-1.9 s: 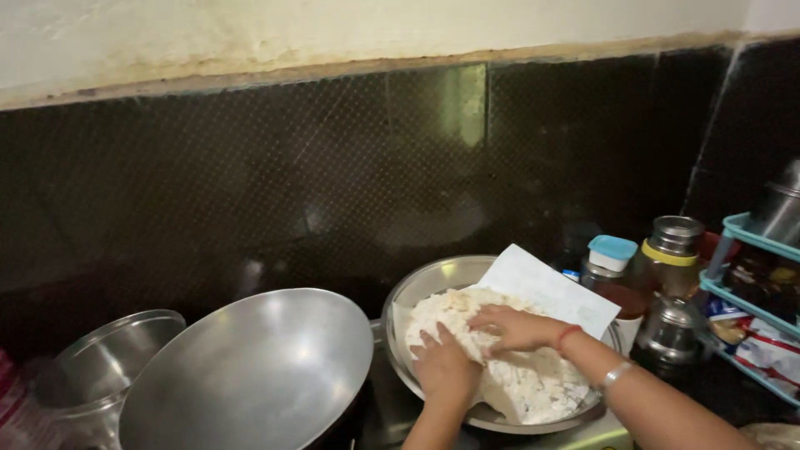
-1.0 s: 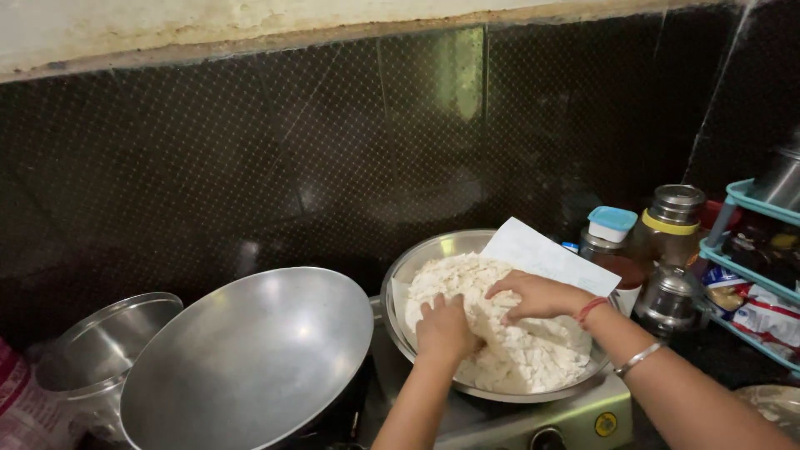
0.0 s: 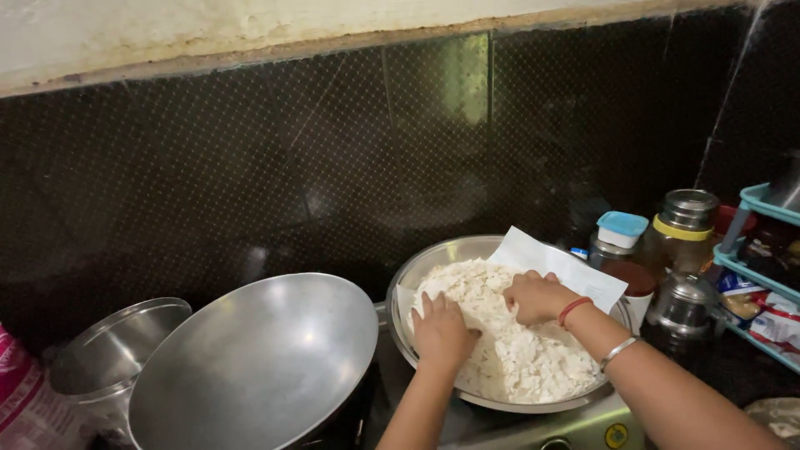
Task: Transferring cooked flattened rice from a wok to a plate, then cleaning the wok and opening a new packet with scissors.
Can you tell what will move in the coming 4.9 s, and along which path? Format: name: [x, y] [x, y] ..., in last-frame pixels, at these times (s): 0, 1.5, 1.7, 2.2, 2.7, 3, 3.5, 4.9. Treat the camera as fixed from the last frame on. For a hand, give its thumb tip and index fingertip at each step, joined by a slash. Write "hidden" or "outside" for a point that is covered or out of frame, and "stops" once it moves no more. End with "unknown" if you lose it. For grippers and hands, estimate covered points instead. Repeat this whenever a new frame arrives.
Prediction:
left hand: [485, 337]/[459, 308] [447, 308]/[449, 277] [419, 321]/[422, 322] outside outside outside outside outside
right hand: [521, 324]/[506, 313] [480, 275]/[484, 277] [451, 306]/[448, 288] outside outside outside outside outside

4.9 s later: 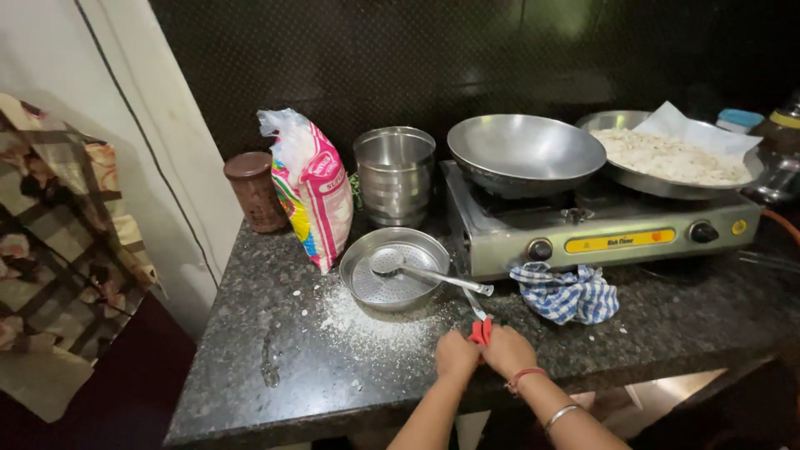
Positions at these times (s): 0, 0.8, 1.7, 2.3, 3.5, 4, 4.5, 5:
red-handled scissors: [481, 323] [456, 332] [336, 203] [323, 201] [345, 193] [332, 207] [332, 202] [319, 189]
pink and white plastic packet: [310, 190] [310, 190] [313, 203] [320, 210] [325, 213] [319, 208] [321, 213] [324, 213]
left hand: [475, 342]/[462, 342] [443, 325]/[438, 338] [280, 168]/[250, 159] [264, 165]/[271, 170] [271, 151]/[263, 153] [280, 156]/[259, 133] [284, 145]/[280, 109] [291, 147]/[290, 111]
right hand: [477, 344]/[490, 339] [467, 338]/[476, 337] [326, 214]/[354, 210] [310, 227]/[346, 197] [332, 212]/[365, 199] [320, 234]/[355, 203] [316, 225]/[352, 206] [300, 206]/[337, 192]

